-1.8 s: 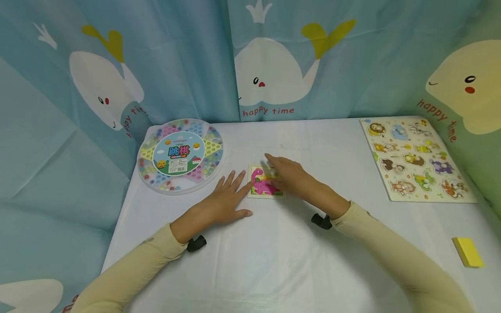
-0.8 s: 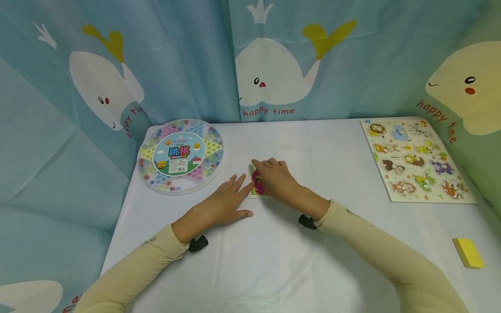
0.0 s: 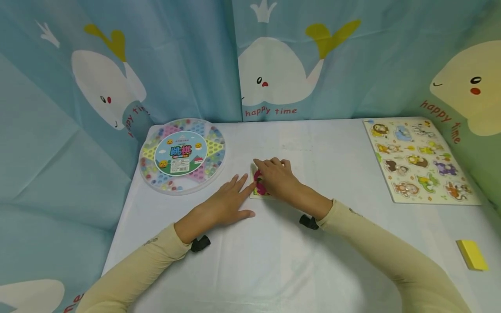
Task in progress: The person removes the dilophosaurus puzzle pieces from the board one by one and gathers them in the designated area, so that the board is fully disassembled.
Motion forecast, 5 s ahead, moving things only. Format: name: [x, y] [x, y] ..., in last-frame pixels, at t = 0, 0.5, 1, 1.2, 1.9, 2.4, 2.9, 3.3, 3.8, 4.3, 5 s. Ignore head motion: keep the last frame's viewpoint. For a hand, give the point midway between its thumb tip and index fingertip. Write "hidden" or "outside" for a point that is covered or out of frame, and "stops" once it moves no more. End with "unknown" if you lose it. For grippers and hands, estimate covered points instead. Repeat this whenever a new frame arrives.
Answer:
pink dinosaur head puzzle piece: [258, 173] [258, 173] [258, 173] [258, 173] [258, 173] [257, 172] [258, 173] [261, 169] [301, 161] [308, 170] [308, 170]
right hand: [267, 172] [266, 171] [265, 173] [266, 173] [264, 172] [265, 175] [263, 175] [270, 165] [310, 159] [318, 165] [305, 160]

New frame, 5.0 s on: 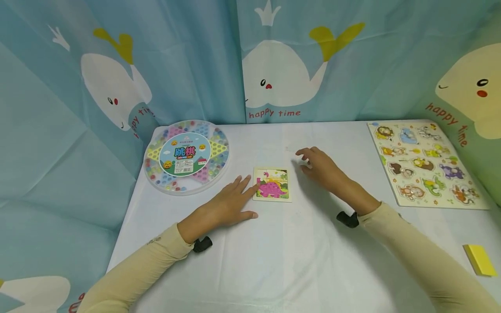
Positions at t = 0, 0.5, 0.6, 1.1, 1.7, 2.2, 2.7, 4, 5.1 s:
white puzzle piece with pink tab: [272, 174] [272, 174] [272, 174] [272, 174] [272, 174] [272, 174] [272, 174] [272, 174] [283, 167]
right hand: [308, 162] [279, 176] [279, 177] [278, 175] [280, 174] [280, 176] [280, 178] [280, 179] [298, 165]

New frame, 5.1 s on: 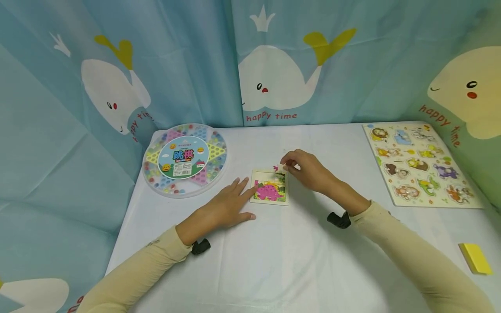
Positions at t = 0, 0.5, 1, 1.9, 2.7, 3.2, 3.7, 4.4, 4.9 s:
white puzzle piece with pink tab: [279, 168] [316, 166] [330, 173] hidden [330, 174] stops
right hand: [295, 167] [328, 163] [342, 169] [330, 162] [287, 179] [288, 179] [287, 179] [286, 181] [288, 176]

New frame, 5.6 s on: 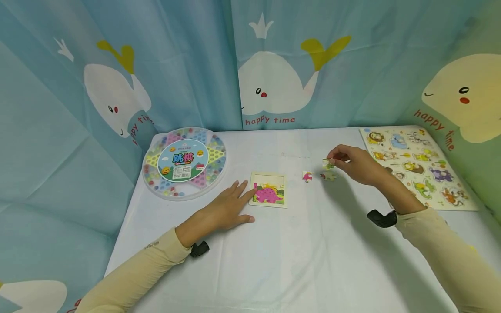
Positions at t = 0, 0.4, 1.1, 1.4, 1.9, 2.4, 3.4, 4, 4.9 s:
white and green corner puzzle piece: [329, 163] [349, 176] stops
pink dinosaur neck puzzle piece: [258, 188] [258, 188] [258, 188] [258, 188] [258, 188] [259, 188] [258, 187] [258, 188] [310, 184]
right hand: [339, 162] [361, 171] [359, 171] [335, 165] [277, 184] [269, 190] [269, 189] [269, 186] [323, 184]

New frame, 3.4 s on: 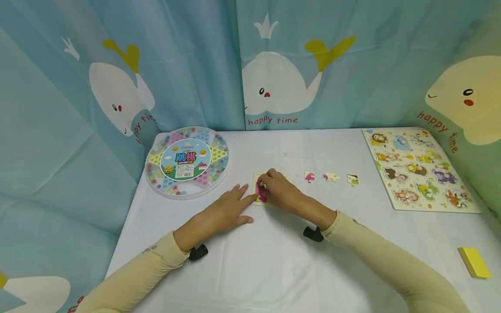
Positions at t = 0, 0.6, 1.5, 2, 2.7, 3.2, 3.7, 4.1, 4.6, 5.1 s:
pink dinosaur neck puzzle piece: [261, 187] [260, 188] [312, 185] [310, 190] stops
right hand: [272, 189] [271, 185] [326, 185] [322, 190] [316, 187] [286, 185] [278, 187] [278, 188] [278, 188] [286, 179]

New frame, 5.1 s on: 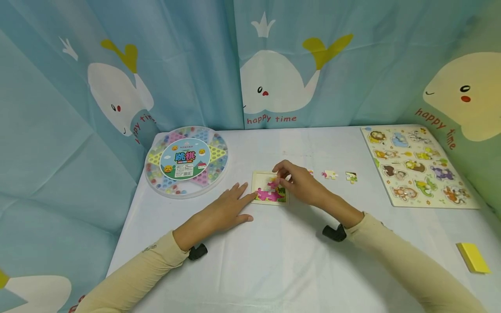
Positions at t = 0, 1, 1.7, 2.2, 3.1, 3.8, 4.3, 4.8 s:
pink and yellow dinosaur back puzzle piece: [274, 183] [332, 186] [331, 191] stops
green and orange edge puzzle piece: [281, 190] [281, 190] [281, 190] [281, 190] [280, 188] [280, 187] [279, 187] [287, 181]
right hand: [285, 177] [343, 182] [340, 187] [336, 184] [290, 188] [289, 189] [291, 187] [302, 179]

